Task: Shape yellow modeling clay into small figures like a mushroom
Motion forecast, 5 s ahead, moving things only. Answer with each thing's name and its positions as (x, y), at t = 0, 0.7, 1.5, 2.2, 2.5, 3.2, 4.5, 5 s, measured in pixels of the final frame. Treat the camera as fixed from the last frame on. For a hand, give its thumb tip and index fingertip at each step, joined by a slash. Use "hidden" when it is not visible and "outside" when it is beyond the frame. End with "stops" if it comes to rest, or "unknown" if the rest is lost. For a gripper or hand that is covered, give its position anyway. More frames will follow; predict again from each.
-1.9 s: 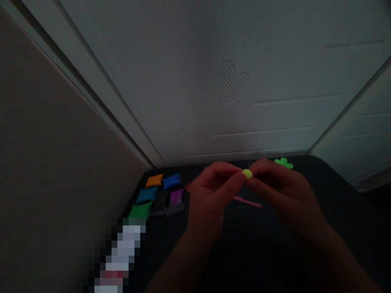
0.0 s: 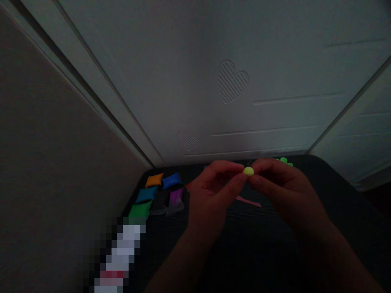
left hand: (243, 177)/(241, 168) (240, 170)/(238, 165) (244, 174)/(241, 168) (241, 178)/(245, 172) (240, 177)/(244, 169) (243, 172)/(244, 174) (245, 171)/(244, 170) (246, 179)/(249, 171)
right hand: (248, 181)/(247, 177) (244, 185)/(243, 178) (246, 183)/(246, 179) (250, 181)/(250, 179) (250, 180)/(250, 177) (253, 181)/(255, 170) (251, 183)/(251, 176) (251, 177)/(251, 172)

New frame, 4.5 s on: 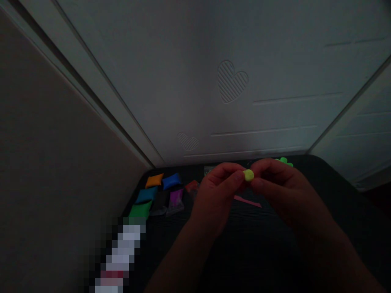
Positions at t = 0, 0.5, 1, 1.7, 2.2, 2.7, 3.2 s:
small yellow clay piece: (249, 175) (250, 171) (250, 171) (247, 169) (243, 169) (240, 168) (247, 167)
left hand: (244, 172)/(244, 171) (245, 180)/(249, 171) (243, 181)/(251, 171) (242, 179)/(247, 169) (239, 174)/(241, 167) (236, 169)/(237, 167) (237, 168)/(239, 169)

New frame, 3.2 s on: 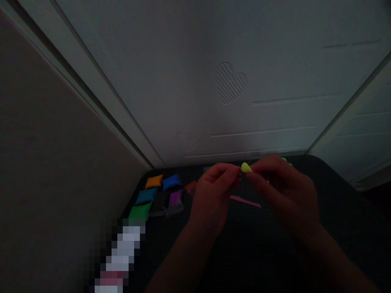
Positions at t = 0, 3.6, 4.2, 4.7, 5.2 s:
small yellow clay piece: (246, 168) (239, 172) (255, 190) (257, 192) (252, 192)
left hand: (236, 168)/(238, 170) (237, 175)/(234, 174) (252, 195)/(249, 193) (255, 197)/(255, 195) (247, 191)/(247, 192)
right hand: (248, 177)/(247, 174) (275, 231)/(270, 228) (266, 198)/(261, 194) (264, 202)/(260, 196) (260, 200)/(255, 196)

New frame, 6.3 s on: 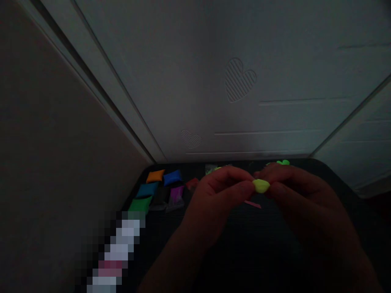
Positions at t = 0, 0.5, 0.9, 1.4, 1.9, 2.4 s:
left hand: (256, 187)/(253, 184) (262, 197)/(257, 188) (263, 196)/(257, 189) (267, 200)/(257, 192) (261, 195)/(255, 181) (256, 193)/(257, 184)
right hand: (268, 187)/(264, 185) (271, 190)/(265, 195) (272, 189)/(267, 195) (270, 190)/(268, 196) (263, 199)/(263, 194) (263, 194)/(262, 191)

